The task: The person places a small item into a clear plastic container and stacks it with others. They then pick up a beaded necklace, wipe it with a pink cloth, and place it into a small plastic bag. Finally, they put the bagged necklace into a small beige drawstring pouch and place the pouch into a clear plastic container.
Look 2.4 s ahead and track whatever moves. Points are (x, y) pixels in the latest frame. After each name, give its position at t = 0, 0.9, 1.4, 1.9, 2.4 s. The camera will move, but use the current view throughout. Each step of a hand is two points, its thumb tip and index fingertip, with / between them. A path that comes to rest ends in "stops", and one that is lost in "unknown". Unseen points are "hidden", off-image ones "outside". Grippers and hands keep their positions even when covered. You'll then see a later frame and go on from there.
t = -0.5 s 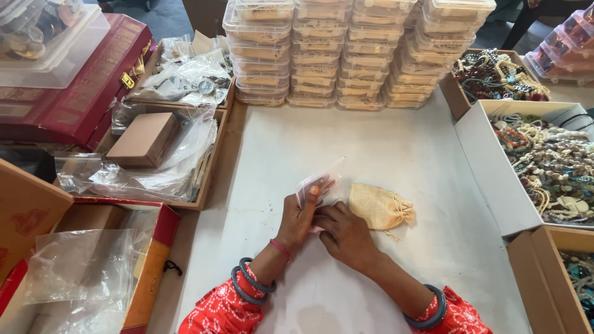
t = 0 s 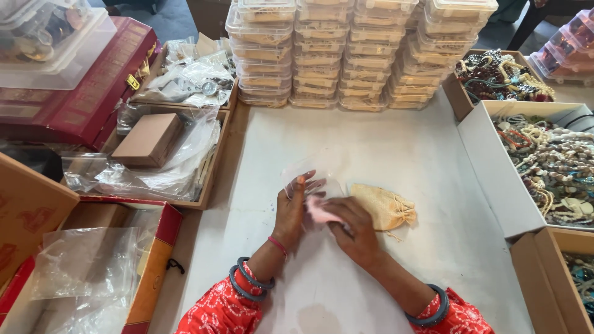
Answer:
small clear plastic container: (314, 190) (332, 196) (326, 195) (330, 190) (339, 191)
pink cloth: (321, 212) (327, 196) (327, 200) hidden hidden
left hand: (303, 178)/(317, 174) (319, 200)/(335, 191) (309, 184)/(322, 177) (323, 192)/(325, 175) (330, 203)/(333, 178)
right hand: (335, 221)/(325, 206) (334, 214)/(323, 194) (345, 210)/(332, 194) (331, 218)/(323, 200) (337, 218)/(333, 211)

